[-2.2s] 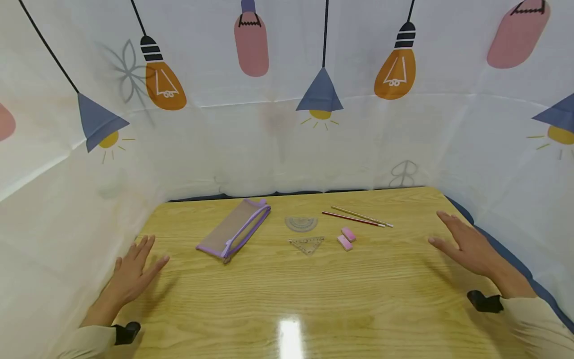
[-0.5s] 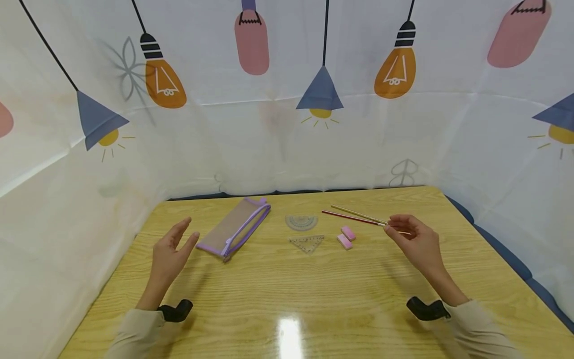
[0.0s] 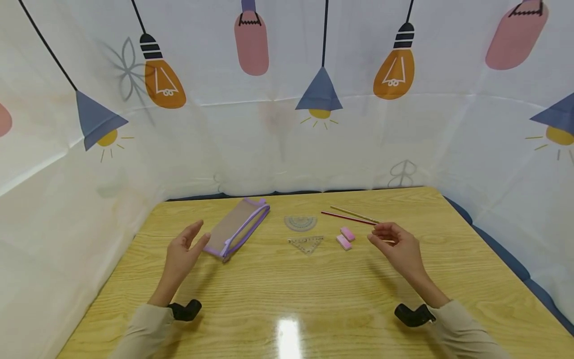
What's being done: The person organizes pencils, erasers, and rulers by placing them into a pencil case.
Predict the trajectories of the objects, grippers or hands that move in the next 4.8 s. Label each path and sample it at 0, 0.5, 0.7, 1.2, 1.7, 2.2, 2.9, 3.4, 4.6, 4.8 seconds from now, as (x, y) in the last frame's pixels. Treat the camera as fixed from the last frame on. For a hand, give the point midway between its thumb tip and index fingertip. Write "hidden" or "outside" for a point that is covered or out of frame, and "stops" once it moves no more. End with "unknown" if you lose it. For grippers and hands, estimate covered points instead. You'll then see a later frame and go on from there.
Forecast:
pink eraser: (343, 242) (343, 242) (343, 242) (343, 242) (343, 242) (342, 241) (342, 242) (343, 242) (335, 236) (331, 236)
left hand: (202, 230) (214, 233) (219, 235) (225, 240) (227, 242) (227, 243) (225, 241) (223, 239) (217, 238) (216, 239)
right hand: (375, 235) (361, 241) (358, 242) (355, 245) (353, 247) (351, 248) (350, 249) (351, 248) (343, 243) (339, 243)

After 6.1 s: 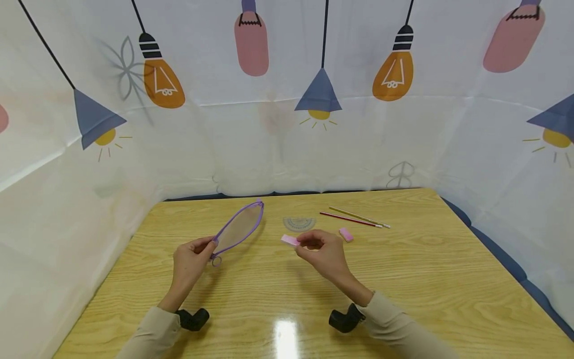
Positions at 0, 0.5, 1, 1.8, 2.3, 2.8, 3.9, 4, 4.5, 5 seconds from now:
pink eraser: (290, 240) (277, 237) (266, 236) (254, 231) (250, 231) (243, 231) (239, 235) (238, 235) (239, 239) (240, 239)
right hand: (298, 247) (283, 243) (271, 241) (259, 236) (254, 236) (247, 236) (239, 237) (239, 238) stops

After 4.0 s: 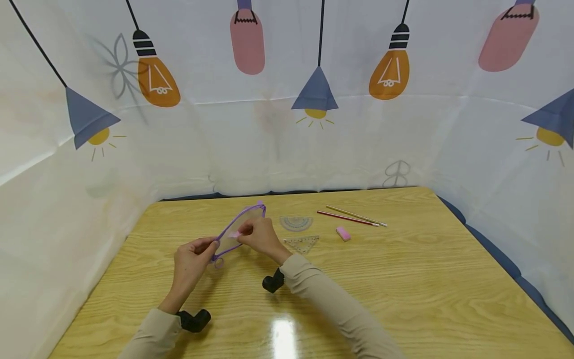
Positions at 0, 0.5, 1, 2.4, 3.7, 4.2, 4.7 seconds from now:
right hand: (236, 237) (236, 240) (237, 242) (233, 235) (247, 233) (258, 228) (271, 223)

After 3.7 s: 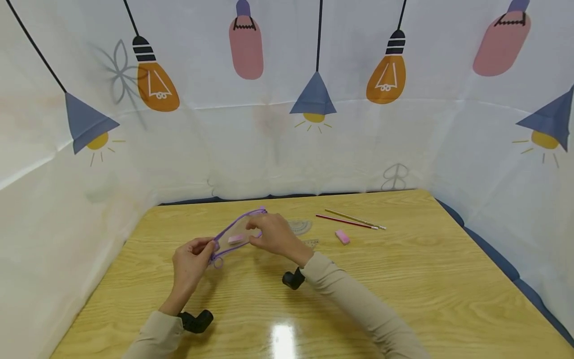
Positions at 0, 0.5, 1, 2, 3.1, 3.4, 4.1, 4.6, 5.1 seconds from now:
right hand: (247, 236) (257, 232) (270, 226) (306, 214) (340, 216) (344, 222) (348, 234) (348, 239) (346, 240)

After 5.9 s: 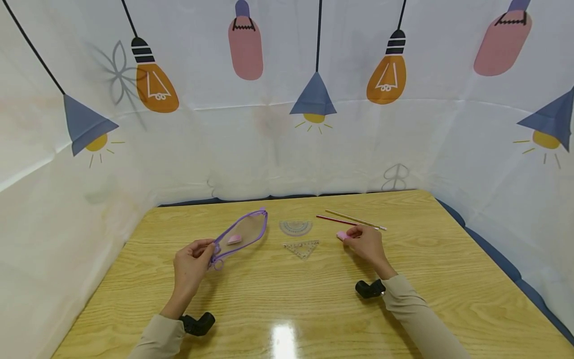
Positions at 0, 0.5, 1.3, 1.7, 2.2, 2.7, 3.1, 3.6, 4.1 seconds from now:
pink eraser: (343, 235) (344, 233) (342, 231) (340, 230) (337, 229) (328, 229) (316, 228) (302, 229) (286, 231)
right hand: (347, 240) (348, 236) (347, 235) (345, 235) (341, 234) (332, 233) (320, 234) (307, 234) (290, 236)

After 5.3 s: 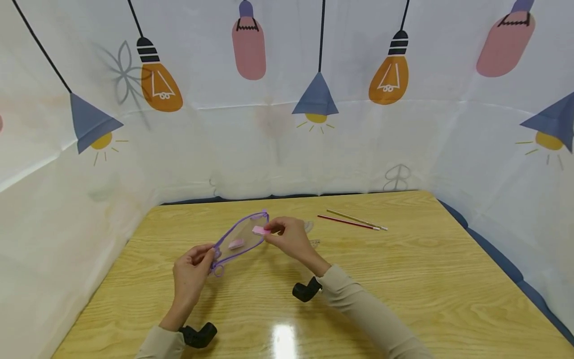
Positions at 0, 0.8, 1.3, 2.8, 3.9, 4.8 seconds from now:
pink eraser: (260, 230) (250, 235) (244, 238) (239, 241) stops
right hand: (263, 235) (252, 239) (242, 240) (240, 240) (252, 231) (272, 226)

